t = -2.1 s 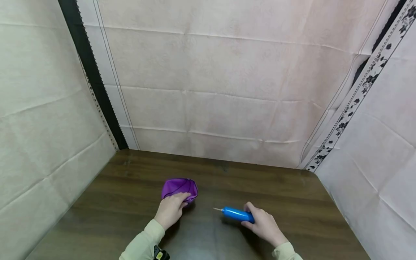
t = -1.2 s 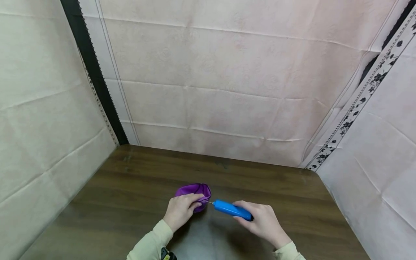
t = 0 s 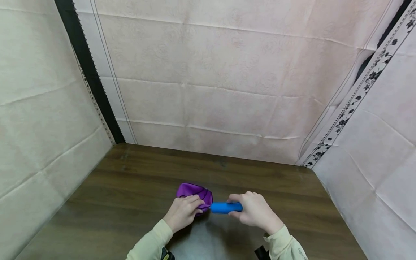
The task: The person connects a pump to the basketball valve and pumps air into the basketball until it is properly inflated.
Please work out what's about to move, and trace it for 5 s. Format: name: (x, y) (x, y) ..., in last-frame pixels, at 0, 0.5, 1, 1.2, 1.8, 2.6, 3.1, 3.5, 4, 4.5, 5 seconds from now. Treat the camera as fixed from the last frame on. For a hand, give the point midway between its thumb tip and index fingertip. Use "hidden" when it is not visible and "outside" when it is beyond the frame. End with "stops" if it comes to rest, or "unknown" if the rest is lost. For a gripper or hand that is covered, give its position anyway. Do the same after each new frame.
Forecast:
purple deflated basketball: (196, 194) (195, 195) (195, 196) (194, 195) (195, 197) (195, 197) (195, 196) (193, 197) (195, 196) (172, 186) (173, 193)
blue hand pump with black plunger: (226, 208) (222, 209) (217, 209) (214, 208) (226, 208) (217, 209) (210, 210) (207, 213) (218, 212) (205, 205) (215, 211)
left hand: (203, 208) (204, 209) (204, 211) (204, 211) (204, 211) (203, 215) (202, 217) (202, 218) (202, 209) (185, 196) (216, 210)
right hand: (227, 210) (221, 210) (221, 209) (221, 208) (225, 208) (220, 209) (219, 208) (216, 210) (217, 212) (215, 214) (217, 211)

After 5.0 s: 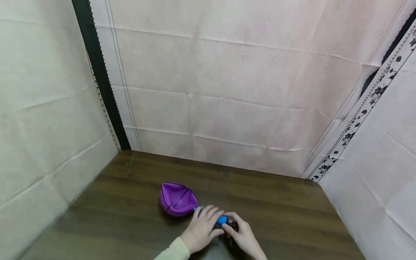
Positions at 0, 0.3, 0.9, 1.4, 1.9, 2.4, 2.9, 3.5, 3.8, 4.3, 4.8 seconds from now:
right hand: (222, 220) (227, 218) (258, 224) (245, 224) (228, 224) (243, 223) (257, 224) (233, 226) (227, 229) (231, 229) (260, 226)

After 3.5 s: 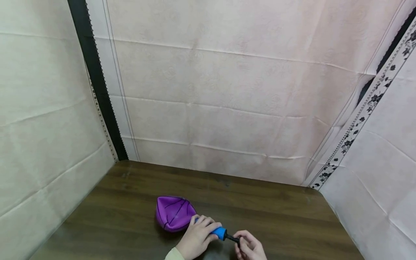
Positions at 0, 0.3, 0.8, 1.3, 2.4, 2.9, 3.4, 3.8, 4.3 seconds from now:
right hand: (236, 238) (230, 241) (234, 241) (264, 237) (234, 237) (263, 234) (253, 238) (231, 239) (232, 240)

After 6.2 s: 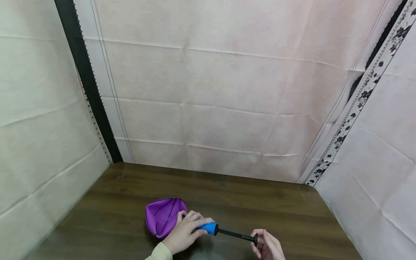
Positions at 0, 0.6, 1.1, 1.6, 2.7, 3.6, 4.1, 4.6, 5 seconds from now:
blue hand pump with black plunger: (208, 227) (206, 226) (212, 236) (205, 231) (203, 228) (210, 240) (211, 239) (210, 238) (209, 235)
left hand: (210, 227) (209, 226) (214, 236) (208, 231) (207, 227) (213, 239) (213, 239) (212, 239) (211, 234)
right hand: (257, 235) (236, 234) (223, 242) (233, 241) (234, 243) (220, 248) (221, 247) (220, 247) (226, 243)

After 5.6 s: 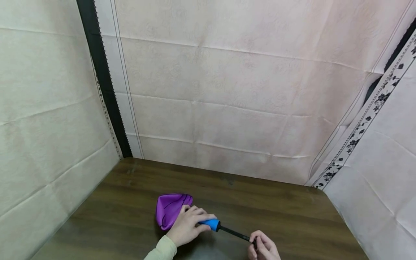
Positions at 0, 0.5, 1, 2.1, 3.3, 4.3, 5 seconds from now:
blue hand pump with black plunger: (210, 224) (218, 233) (217, 233) (218, 233) (209, 224) (216, 235) (215, 238)
left hand: (213, 223) (220, 233) (219, 233) (220, 234) (211, 224) (219, 236) (217, 237)
right hand: (252, 240) (227, 238) (231, 239) (233, 243) (253, 243) (228, 244) (226, 249)

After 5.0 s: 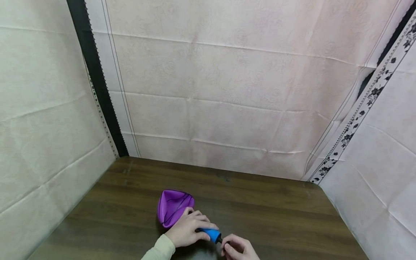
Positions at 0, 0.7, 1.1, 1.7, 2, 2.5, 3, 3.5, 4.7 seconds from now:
purple deflated basketball: (175, 207) (167, 205) (168, 206) (173, 208) (179, 210) (177, 209) (168, 206) (174, 214) (163, 209)
blue hand pump with black plunger: (211, 234) (202, 219) (202, 220) (209, 227) (214, 234) (213, 233) (204, 218) (213, 231) (204, 217)
left hand: (213, 234) (205, 218) (205, 220) (211, 227) (217, 236) (215, 234) (205, 218) (216, 233) (207, 218)
right hand: (223, 245) (244, 238) (243, 239) (235, 241) (227, 243) (225, 242) (248, 233) (233, 237) (248, 229)

